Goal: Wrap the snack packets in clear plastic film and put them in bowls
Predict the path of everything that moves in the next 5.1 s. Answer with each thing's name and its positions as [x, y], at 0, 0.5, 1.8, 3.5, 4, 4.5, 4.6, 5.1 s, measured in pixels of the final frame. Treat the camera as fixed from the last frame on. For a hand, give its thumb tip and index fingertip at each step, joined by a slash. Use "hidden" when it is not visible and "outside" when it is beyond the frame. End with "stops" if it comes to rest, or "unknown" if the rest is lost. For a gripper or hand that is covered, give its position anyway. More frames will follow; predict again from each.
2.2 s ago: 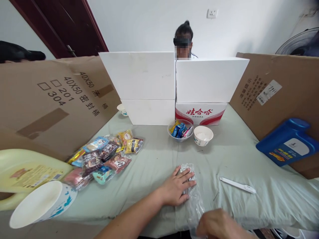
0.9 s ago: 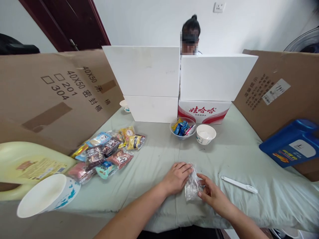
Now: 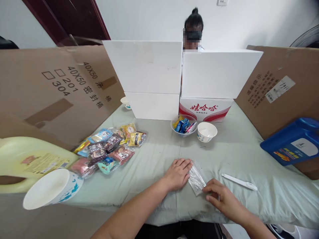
clear plastic film: [197, 180] [191, 169] [190, 176] [202, 138] hidden hidden hidden hidden
red and yellow snack packet bundle: [137, 139] [137, 139] [137, 139] [137, 139] [137, 139] [145, 139] [154, 144] [184, 166]
small white paper bowl: [207, 131] [207, 131] [207, 131] [207, 131] [207, 133] [209, 134] [212, 137] [217, 134]
left hand: [190, 175]/[194, 165] [186, 171]/[190, 161] [187, 175]/[190, 174] [180, 168]/[183, 167] [153, 149]/[157, 142] [144, 147]/[147, 140] [152, 151]/[154, 143] [180, 182]/[184, 170]
right hand: [207, 194]/[203, 192] [189, 202]/[187, 177] [195, 169]/[193, 171] [201, 142]/[204, 139] [213, 143]/[212, 137] [213, 143]/[210, 141] [216, 143]/[213, 143] [222, 162]/[218, 157]

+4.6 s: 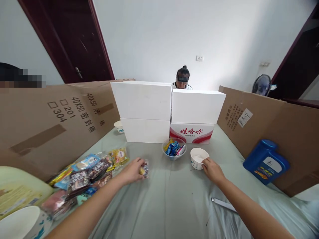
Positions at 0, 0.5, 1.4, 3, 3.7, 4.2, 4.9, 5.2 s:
clear plastic film: hidden [175, 192] [173, 191] [164, 208] [172, 225] [172, 225] [168, 220] [173, 218]
red and yellow snack packet bundle: [145, 169] [174, 193] [172, 193] [175, 198] [179, 197] [178, 200] [168, 190] [168, 191]
white utility knife: [224, 204] [224, 204] [199, 195] [217, 199] stops
left hand: [142, 177]/[145, 168] [170, 212]/[175, 196] [169, 206]/[170, 192] unknown
right hand: [204, 164]/[202, 164] [211, 185]/[207, 179] [204, 195]/[195, 192] [184, 217]/[178, 215] [185, 213]/[186, 187] [184, 212]/[185, 191] [178, 200]/[174, 186] [177, 194]/[167, 185]

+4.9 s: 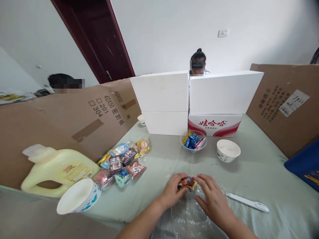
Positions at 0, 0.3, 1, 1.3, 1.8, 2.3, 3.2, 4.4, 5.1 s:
clear plastic film: [188, 212] [193, 211] [203, 187] [206, 196] [183, 208] [192, 196] [193, 191] [185, 190] [190, 196]
red and yellow snack packet bundle: [187, 183] [187, 185] [193, 135] [192, 135] [198, 136] stops
left hand: [187, 190]/[188, 178] [187, 201]/[185, 176] [192, 196]/[190, 191] [192, 203]/[192, 191] [176, 178]/[178, 172] [180, 203]/[181, 190] [171, 177]/[172, 168] [166, 181]/[165, 168] [164, 200]/[168, 202]
right hand: [198, 195]/[193, 181] [197, 189]/[186, 178] [195, 137]/[196, 132] [196, 144]/[194, 137] [196, 208]/[195, 180] [208, 218]/[204, 194] [217, 188]/[215, 179] [201, 199]/[203, 179] [217, 225]/[214, 220]

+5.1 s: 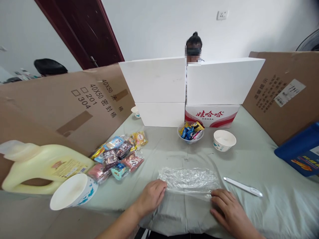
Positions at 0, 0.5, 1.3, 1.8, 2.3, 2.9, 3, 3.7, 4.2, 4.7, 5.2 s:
clear plastic film: [188, 182] [187, 179] [187, 180] [196, 179] [194, 192] [192, 188] [191, 188] [193, 191] [196, 191] [196, 191] [199, 188]
left hand: [163, 187]/[167, 189] [165, 170]/[166, 169] [164, 176]/[167, 170] [167, 159]/[173, 160] [198, 215]/[202, 203] [184, 206]/[195, 195] [185, 210]/[198, 202] [191, 188]/[191, 188] [193, 190]/[197, 180] [194, 190]/[197, 179] [196, 193]/[198, 179]
right hand: [213, 205]/[211, 202] [209, 175]/[210, 175] [211, 181]/[207, 172] [224, 208]/[220, 209] [203, 230]/outside [190, 172]/[188, 169] [190, 170]/[188, 171] [196, 172]/[192, 170] [206, 207]/[203, 207] [202, 205]/[200, 191] [210, 212]/[202, 202]

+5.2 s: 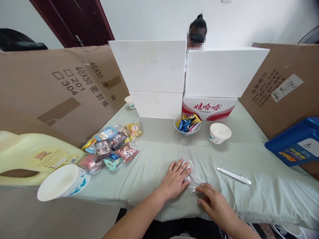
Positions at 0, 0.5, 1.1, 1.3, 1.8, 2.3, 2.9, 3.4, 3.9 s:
clear plastic film: [193, 178] [192, 182] [193, 181] [194, 183] [191, 173] [189, 175] [187, 178] [214, 159] hidden
left hand: [190, 182]/[193, 169] [191, 179]/[195, 170] [190, 179]/[192, 178] [191, 183]/[194, 181] [188, 179]/[193, 174] [186, 180]/[188, 181] [182, 175]/[186, 178] [183, 175]/[186, 178] [184, 177]/[188, 178]
right hand: [202, 199]/[195, 190] [201, 199]/[191, 194] [198, 199]/[192, 196] [198, 200]/[192, 200] [195, 168]/[194, 170] [192, 181]/[190, 167] [186, 191]/[186, 171] [219, 163]/[212, 159] [213, 140]/[215, 135]

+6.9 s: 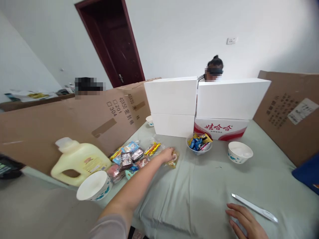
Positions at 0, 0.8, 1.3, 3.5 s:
white utility knife: [255, 208] [221, 191] [240, 202] [251, 210]
film-wrapped yellow snack packet: [172, 159] [200, 197] [202, 198] [208, 196]
left hand: [175, 159]/[176, 151] [196, 214]/[198, 196] [193, 204]/[192, 184] [199, 214]/[207, 195]
right hand: [232, 221]/[228, 210] [234, 202]/[223, 194] [251, 208]/[240, 200] unknown

